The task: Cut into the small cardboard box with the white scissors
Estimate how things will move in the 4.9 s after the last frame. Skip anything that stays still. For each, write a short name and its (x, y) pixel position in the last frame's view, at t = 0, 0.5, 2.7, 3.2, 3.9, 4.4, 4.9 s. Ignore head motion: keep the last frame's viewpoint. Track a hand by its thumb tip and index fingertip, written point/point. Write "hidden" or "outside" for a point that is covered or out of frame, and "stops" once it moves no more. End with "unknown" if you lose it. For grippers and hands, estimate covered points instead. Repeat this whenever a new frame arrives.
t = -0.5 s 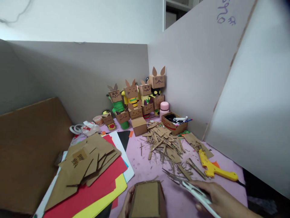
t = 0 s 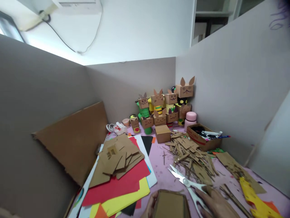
small cardboard box: hidden (175, 207) (186, 201) (189, 189) (163, 182) (162, 183) (156, 184)
white scissors: (206, 196) (192, 182) (192, 182) (192, 182) (188, 180) (189, 181) (186, 176)

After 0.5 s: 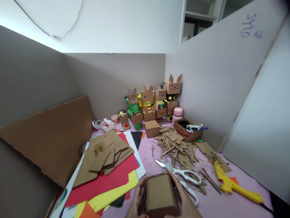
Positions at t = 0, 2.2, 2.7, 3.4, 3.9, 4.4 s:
small cardboard box: (161, 195) (171, 187) (174, 178) (151, 174) (150, 175) (145, 177)
white scissors: (177, 173) (177, 173) (177, 173) (174, 170) (175, 171) (172, 166)
left hand: (145, 201)/(148, 179) (162, 165)/(164, 174) (143, 159)/(150, 152) (145, 174)/(148, 167) (146, 175)/(150, 166) (138, 177)/(140, 171)

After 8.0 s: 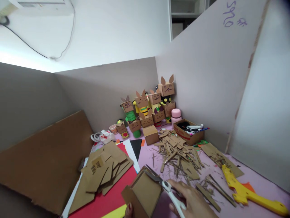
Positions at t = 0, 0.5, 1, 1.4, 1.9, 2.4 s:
small cardboard box: hidden hidden (140, 189) (137, 190) (133, 196) (134, 190)
right hand: (176, 209)/(166, 187) (169, 201)/(166, 188) (179, 205)/(167, 201) (173, 191)/(164, 201) unknown

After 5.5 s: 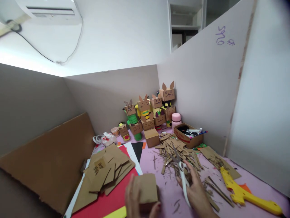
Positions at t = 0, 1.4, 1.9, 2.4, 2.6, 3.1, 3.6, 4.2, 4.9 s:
small cardboard box: (146, 191) (138, 181) (141, 183) (141, 181) (142, 182) (143, 182) (141, 184) (143, 184) (145, 186)
white scissors: (182, 168) hidden hidden (164, 195) (165, 194) (165, 194) (164, 195) (165, 194) (166, 193)
left hand: (149, 195)/(130, 178) (130, 188)/(133, 175) (137, 188)/(129, 176) (139, 188)/(127, 178) (142, 189)/(132, 178) (142, 190)/(133, 178) (138, 188)/(134, 180) (141, 190)/(134, 178) (143, 190)/(139, 179)

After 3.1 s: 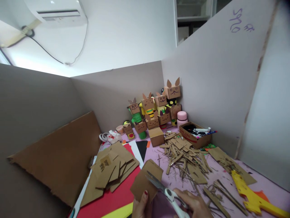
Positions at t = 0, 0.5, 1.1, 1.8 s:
left hand: (146, 189)/(137, 176) (141, 187)/(138, 178) (145, 190)/(138, 177) (147, 190)/(143, 177)
right hand: (175, 214)/(170, 192) (175, 215)/(168, 193) (178, 212)/(170, 188) (181, 212)/(172, 192)

